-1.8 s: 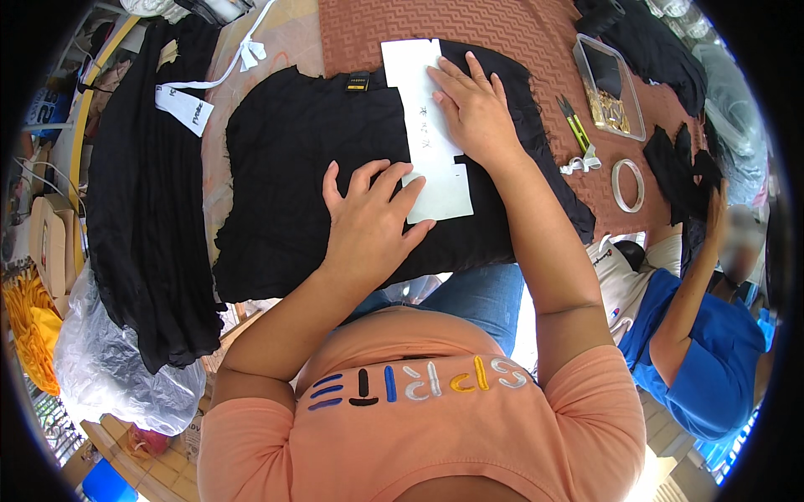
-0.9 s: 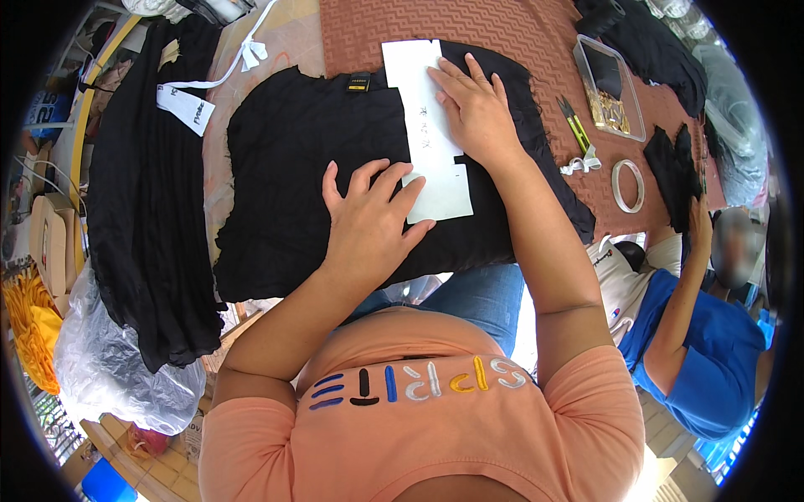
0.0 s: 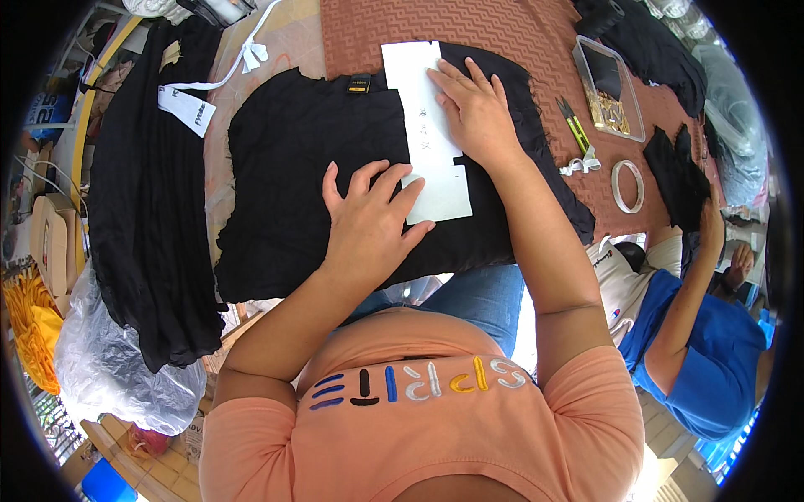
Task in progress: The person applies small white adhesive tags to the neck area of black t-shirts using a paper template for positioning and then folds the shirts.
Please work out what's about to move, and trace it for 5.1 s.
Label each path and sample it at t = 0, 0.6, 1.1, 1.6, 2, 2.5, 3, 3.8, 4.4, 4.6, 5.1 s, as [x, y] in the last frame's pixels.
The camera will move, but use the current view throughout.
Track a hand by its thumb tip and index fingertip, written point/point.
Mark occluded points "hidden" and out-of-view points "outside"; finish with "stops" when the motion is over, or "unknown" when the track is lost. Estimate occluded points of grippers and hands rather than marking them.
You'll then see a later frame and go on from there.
white paper template: [427, 132] [427, 132] [427, 132] [427, 132] [427, 132] [427, 132] [424, 128] [437, 145] [435, 143] [427, 134] [428, 139]
left hand: [424, 227]/[417, 188] [444, 163]/[426, 88] [438, 163]/[431, 84] [437, 140]/[432, 65] [437, 139]/[430, 70] [435, 134]/[429, 62] [427, 149]/[427, 62] unknown
right hand: [442, 97]/[433, 73] [438, 98]/[434, 73] [444, 92]/[436, 69] [453, 92]/[444, 57] [472, 91]/[466, 59] [463, 217]/[459, 195] [473, 214]/[461, 199] [467, 218]/[459, 205] [467, 218]/[458, 208] [467, 224]/[458, 211] [603, 112]/[606, 104]

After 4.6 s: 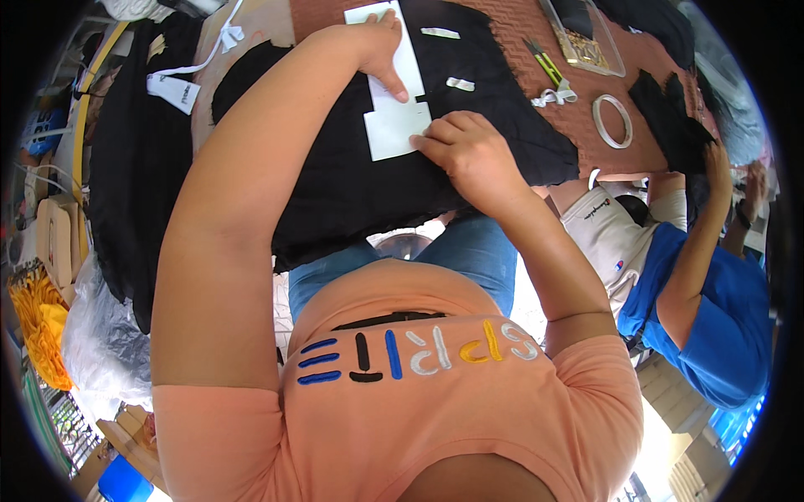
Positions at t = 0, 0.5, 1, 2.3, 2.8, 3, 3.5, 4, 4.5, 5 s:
left hand: [398, 100]/[396, 21] [386, 104]/[390, 22] [390, 108]/[393, 25] [409, 113]/[397, 42] stops
right hand: [436, 158]/[425, 146] [575, 50]/[577, 43] [574, 47]/[580, 48] [436, 93]/[436, 85] [437, 88]/[430, 78] [436, 91]/[431, 83] stops

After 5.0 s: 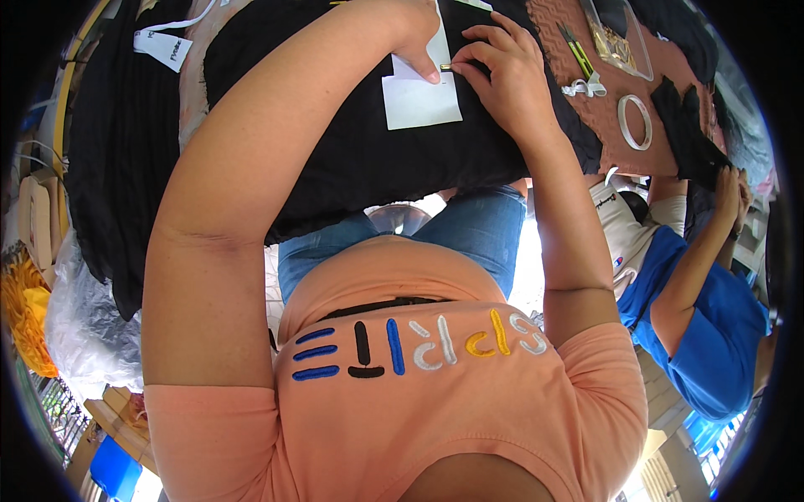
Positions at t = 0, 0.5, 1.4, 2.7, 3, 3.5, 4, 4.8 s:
white paper template: [416, 53] [416, 53] [416, 53] [416, 53] [416, 53] [416, 53] [406, 21] outside
right hand: [465, 65]/[464, 55] [473, 54]/[472, 45] [462, 70]/[467, 62] [467, 66]/[470, 59] [468, 76]/[472, 65] [449, 138]/[454, 111] [471, 90]/[472, 79] outside

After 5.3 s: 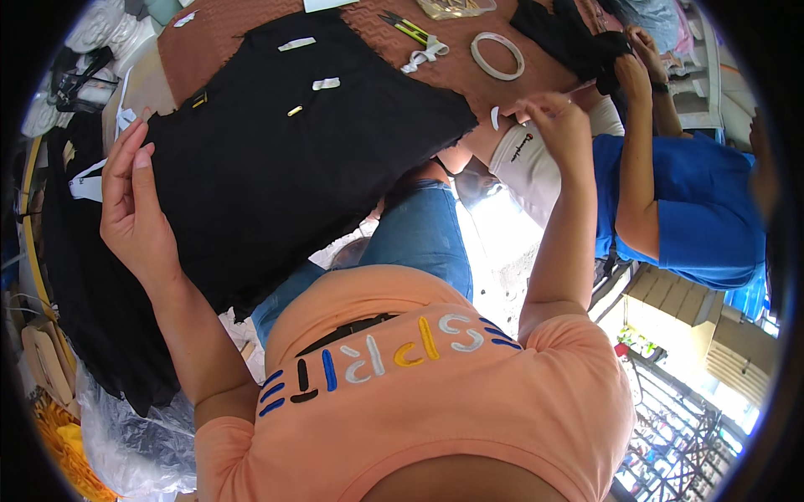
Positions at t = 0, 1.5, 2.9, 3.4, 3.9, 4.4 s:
white tape strip: [495, 118] [304, 137] [308, 113] stops
left hand: [141, 151]/[142, 126] [278, 129]/[284, 124] [291, 107]/[287, 105] [291, 107]/[284, 100] [262, 134]/[296, 108] [259, 140]/[305, 120]
right hand: [521, 103]/[528, 99] [301, 149]/[286, 136] [309, 123]/[308, 118] [309, 122]/[306, 117] [313, 121]/[308, 115] [312, 102]/[310, 99]

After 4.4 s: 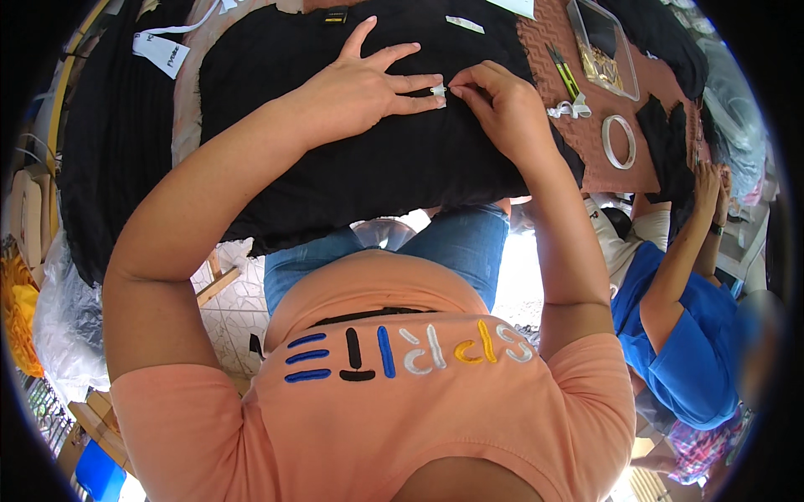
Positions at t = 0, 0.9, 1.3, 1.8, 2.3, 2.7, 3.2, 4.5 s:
left hand: [381, 94]/[437, 102] [362, 91]/[435, 92] [365, 90]/[428, 90] [360, 84]/[426, 87] [368, 87]/[430, 100] [337, 56]/[376, 24] [223, 42]/[212, 36] [410, 121]/[439, 88]
right hand: [459, 91]/[457, 86] [457, 107]/[458, 97] [441, 111]/[434, 103] [441, 112]/[427, 99] [465, 135]/[453, 115] [494, 100]/[487, 84] outside [495, 117]/[497, 105]

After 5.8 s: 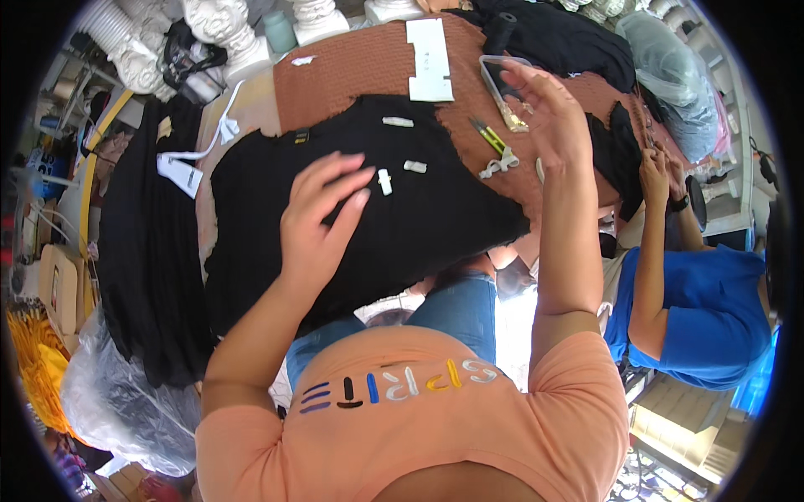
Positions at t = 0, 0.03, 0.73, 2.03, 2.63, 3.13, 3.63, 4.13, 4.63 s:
black t-shirt: [337, 211] [337, 211] [337, 211] [337, 211] [354, 211] [351, 217] [356, 220] stops
sewing needle with thread: hidden hidden [473, 114] [476, 167] hidden hidden hidden hidden hidden
left hand: [369, 198]/[377, 174] [381, 191]/[386, 162] [403, 228]/[425, 226] [455, 272]/[464, 272] [367, 132]/[352, 120] [380, 153]/[372, 145] [403, 178]/[373, 167] [392, 177]/[376, 167] [392, 178]/[377, 171]
right hand: [543, 73]/[533, 73] [533, 79]/[520, 78] [475, 134]/[459, 133] [479, 179]/[469, 164] [432, 132]/[427, 124] [386, 106]/[381, 103] [389, 104]/[385, 101] [374, 157]/[369, 155] [413, 160]/[405, 160]

